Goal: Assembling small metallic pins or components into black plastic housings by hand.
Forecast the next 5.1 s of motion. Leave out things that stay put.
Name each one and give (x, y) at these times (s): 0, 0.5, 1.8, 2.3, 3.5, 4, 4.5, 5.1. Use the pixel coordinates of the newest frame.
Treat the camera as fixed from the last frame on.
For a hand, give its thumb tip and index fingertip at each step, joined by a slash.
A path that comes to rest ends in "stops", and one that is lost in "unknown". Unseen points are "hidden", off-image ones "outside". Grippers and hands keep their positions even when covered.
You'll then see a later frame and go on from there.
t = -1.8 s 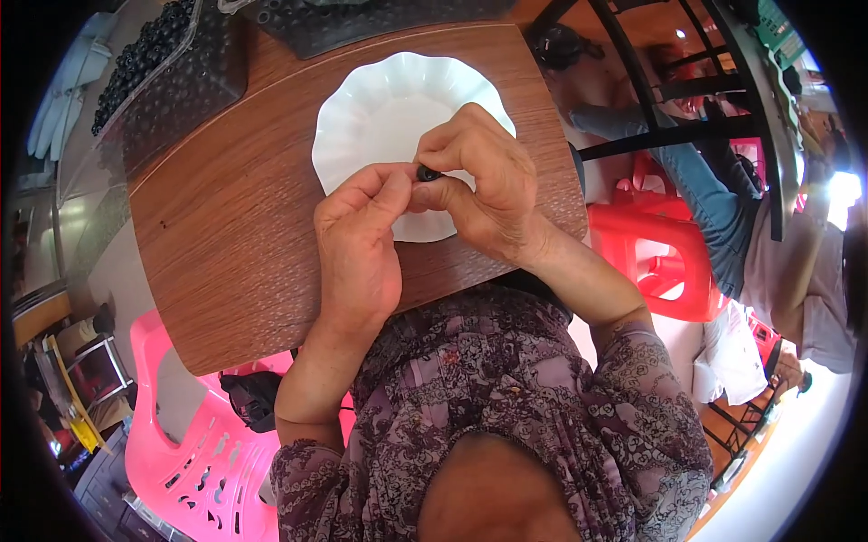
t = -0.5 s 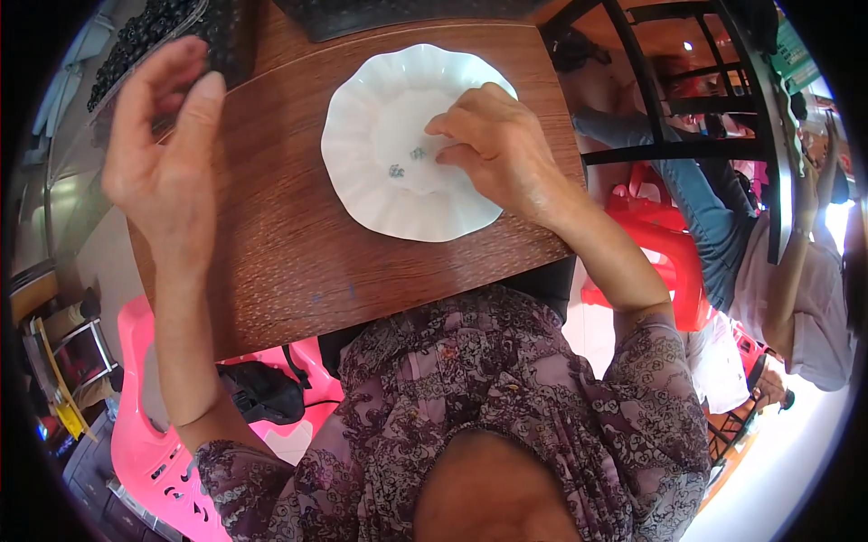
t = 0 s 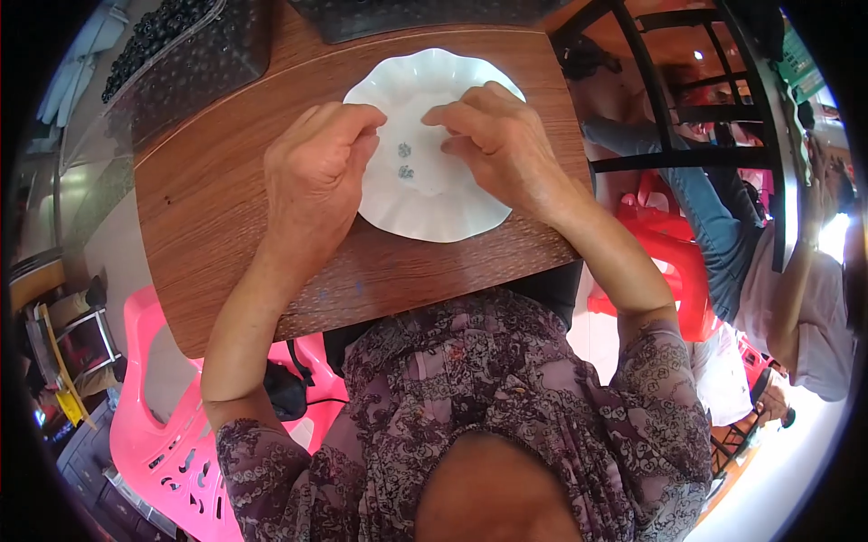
tangled metal springs: (406, 172) hidden (448, 162) (452, 150) (443, 162) (447, 154) (446, 161) (443, 168)
left hand: (370, 142)/(377, 127) (398, 171)/(405, 168) (437, 139)/(440, 176) (430, 137)/(432, 147) (421, 156)/(427, 190) (437, 151)/(429, 175) (438, 155)/(430, 180) (435, 165)/(420, 172)
right hand: (454, 145)/(444, 127) (466, 141)/(460, 128) (459, 173)/(472, 154) (463, 161)/(474, 153) (458, 167)/(462, 152) (458, 163)/(463, 158) (461, 169)/(468, 160) (455, 173)/(465, 165)

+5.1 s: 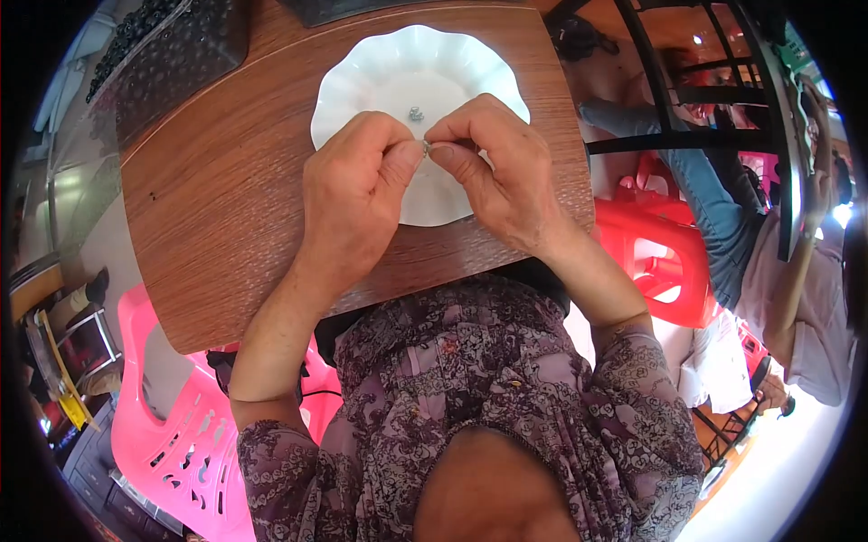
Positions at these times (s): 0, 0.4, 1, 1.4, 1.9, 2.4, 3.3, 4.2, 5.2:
left hand: (417, 144)/(402, 152) (406, 131)/(407, 162) (416, 135)/(396, 172) (425, 147)/(420, 141) (404, 134)/(391, 160) (425, 146)/(429, 132) (417, 136)/(423, 159) (417, 161)/(411, 144) (420, 164)/(415, 146)

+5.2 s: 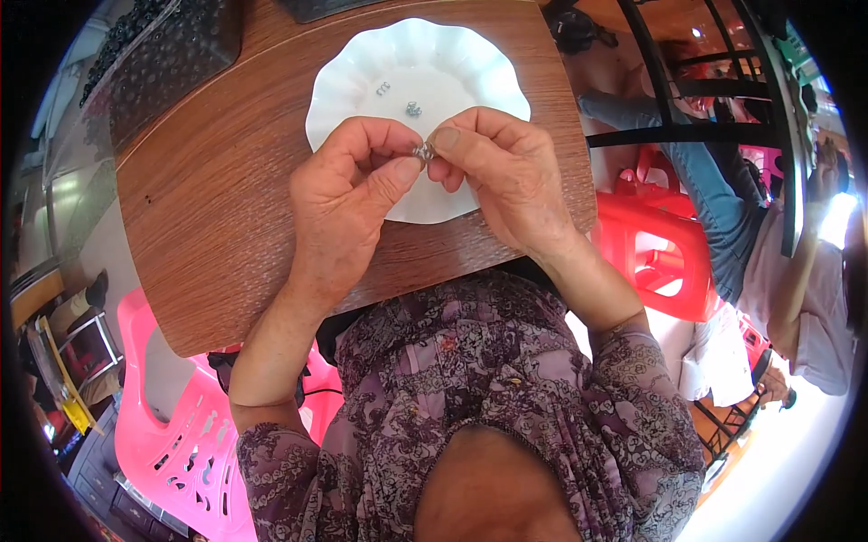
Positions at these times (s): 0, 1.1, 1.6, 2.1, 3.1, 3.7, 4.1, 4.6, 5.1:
tangled metal springs: (423, 152) (419, 141) (416, 152) (408, 163) (410, 162) (404, 162) (407, 173) (400, 190) hidden
left hand: (417, 160)/(411, 142) (411, 152)/(396, 117) (406, 158)/(385, 118) (386, 157)/(399, 124) (389, 162)/(396, 139) (392, 160)/(391, 146) (390, 163)/(401, 161) (392, 166)/(400, 188) (391, 165)/(382, 170)
right hand: (445, 138)/(433, 143) (443, 132)/(432, 151) (439, 138)/(429, 146) (429, 154)/(425, 146) (434, 179)/(430, 154) (425, 176)/(429, 157) (437, 174)/(431, 157) (441, 173)/(440, 161) (459, 149)/(458, 138)

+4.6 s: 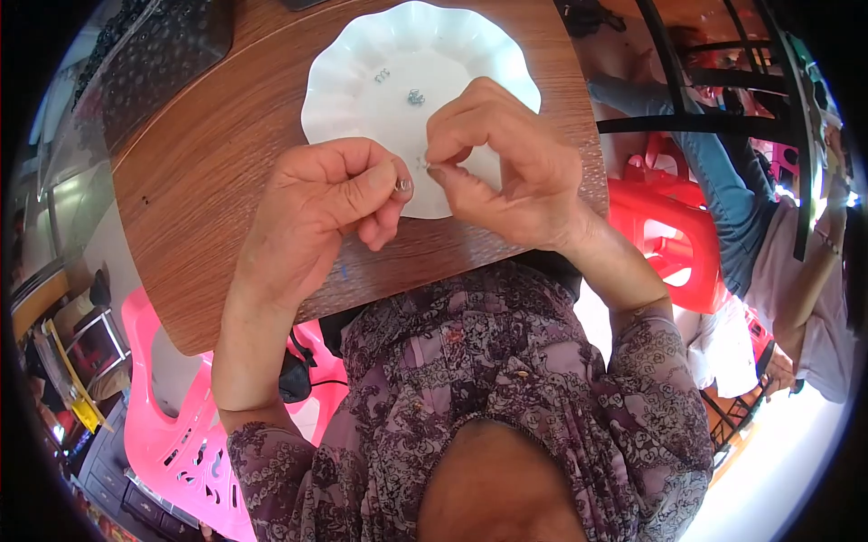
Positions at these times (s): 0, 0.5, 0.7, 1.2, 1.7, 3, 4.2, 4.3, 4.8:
tangled metal springs: (415, 98) (415, 98) (415, 98) hidden hidden hidden (426, 115) (426, 119) (416, 135)
left hand: (394, 160)/(404, 182) (394, 157)/(384, 162) (388, 160)/(385, 166) (402, 91)/(414, 82) (396, 103)/(397, 94) (393, 110)/(399, 97) (417, 125)/(407, 110) (418, 127)/(407, 111) (400, 117)/(406, 95)
right hand: (447, 165)/(445, 154) (466, 139)/(465, 128) (473, 132)/(469, 119) (455, 135)/(464, 122) (428, 118)/(434, 103) (485, 108)/(480, 92) (444, 123)/(443, 108) (443, 124)/(444, 110) (438, 145)/(437, 124)

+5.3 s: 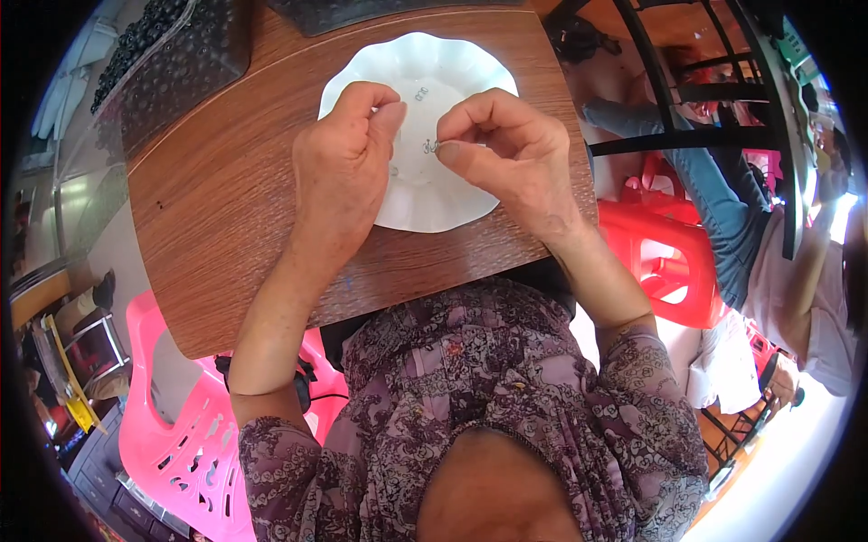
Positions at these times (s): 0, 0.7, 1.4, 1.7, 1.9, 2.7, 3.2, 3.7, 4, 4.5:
small metal spring: hidden hidden (438, 141) (457, 129) (466, 111) (463, 125) (460, 129) (466, 125) (463, 127) (456, 145)
black plastic housing: hidden hidden hidden hidden hidden hidden hidden outside (343, 57) (403, 133)
left hand: (392, 113)/(393, 106) (419, 137)/(420, 146) (399, 120)/(391, 142) (406, 124)/(393, 128) (395, 130)/(399, 126) outside outside outside (314, 53)/(340, 29) (379, 130)/(400, 114)
right hand: (446, 152)/(447, 136) (439, 151)/(442, 132) (452, 148)/(453, 133) (470, 136)/(468, 122) (480, 119)/(478, 105) (479, 130)/(475, 117) (475, 134)/(470, 124) (477, 132)/(474, 122) (480, 132)/(476, 119) (474, 156)/(475, 135)

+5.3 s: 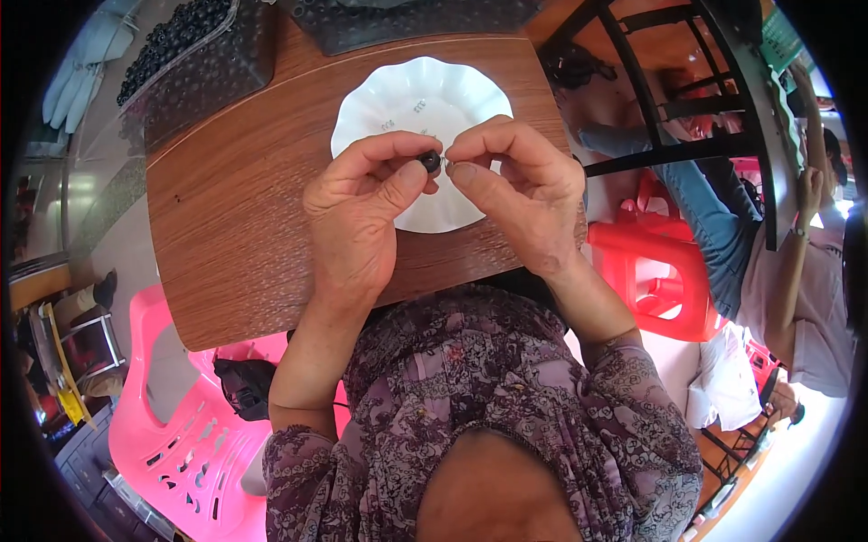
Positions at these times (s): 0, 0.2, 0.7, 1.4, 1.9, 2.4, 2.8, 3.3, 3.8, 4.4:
small metal spring: (445, 160) (440, 159) (437, 147) (441, 142) (442, 157) (430, 145) (428, 141) (427, 143) (422, 142) (416, 139)
black plastic housing: (429, 161) (429, 164) (444, 179) (442, 173) (431, 155) (428, 145) (427, 140) (425, 142) (420, 141) (415, 139)
small black plastic pin: hidden hidden hidden hidden hidden hidden hidden hidden outside (434, 123)
left hand: (424, 169)/(420, 140) (417, 162)/(423, 147) (421, 167)/(428, 170) (425, 170)/(437, 160) (428, 161)/(428, 141) (418, 146)/(433, 139) (414, 144)/(429, 135) (415, 146)/(428, 138) (412, 144)/(423, 134) (398, 141)/(418, 130)
right hand: (461, 175)/(456, 152) (457, 166)/(455, 150) (451, 154)/(446, 140) (453, 146)/(449, 133) (454, 166)/(450, 146) (451, 129)/(456, 135) outside outside outside (443, 132)/(438, 113)

